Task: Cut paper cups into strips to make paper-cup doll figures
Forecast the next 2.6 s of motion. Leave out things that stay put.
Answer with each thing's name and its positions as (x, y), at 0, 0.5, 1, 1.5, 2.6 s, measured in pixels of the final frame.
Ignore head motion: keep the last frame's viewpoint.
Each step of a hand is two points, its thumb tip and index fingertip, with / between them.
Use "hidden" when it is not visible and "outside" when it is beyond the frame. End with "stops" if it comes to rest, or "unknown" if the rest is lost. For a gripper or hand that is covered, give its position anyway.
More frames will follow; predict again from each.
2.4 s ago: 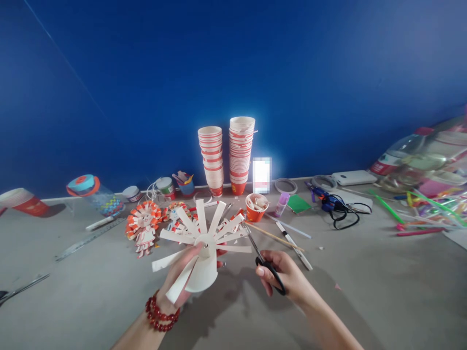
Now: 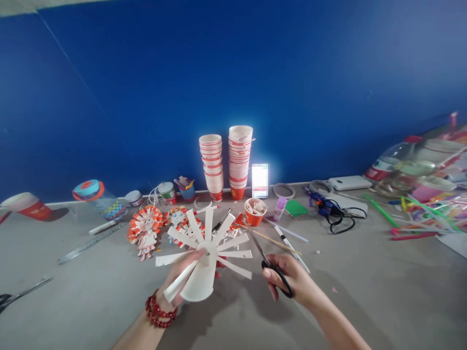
white paper cup cut into strips: (208, 252) (211, 263) (212, 265) (212, 265) (217, 279)
left hand: (204, 248)/(213, 254) (211, 256)/(219, 266) (210, 257)/(218, 272) (210, 258)/(218, 271) (217, 271)/(219, 278)
right hand: (261, 269)/(273, 280) (263, 271)/(268, 281) (261, 271)/(271, 278) (260, 270)/(273, 276) (267, 280)/(277, 286)

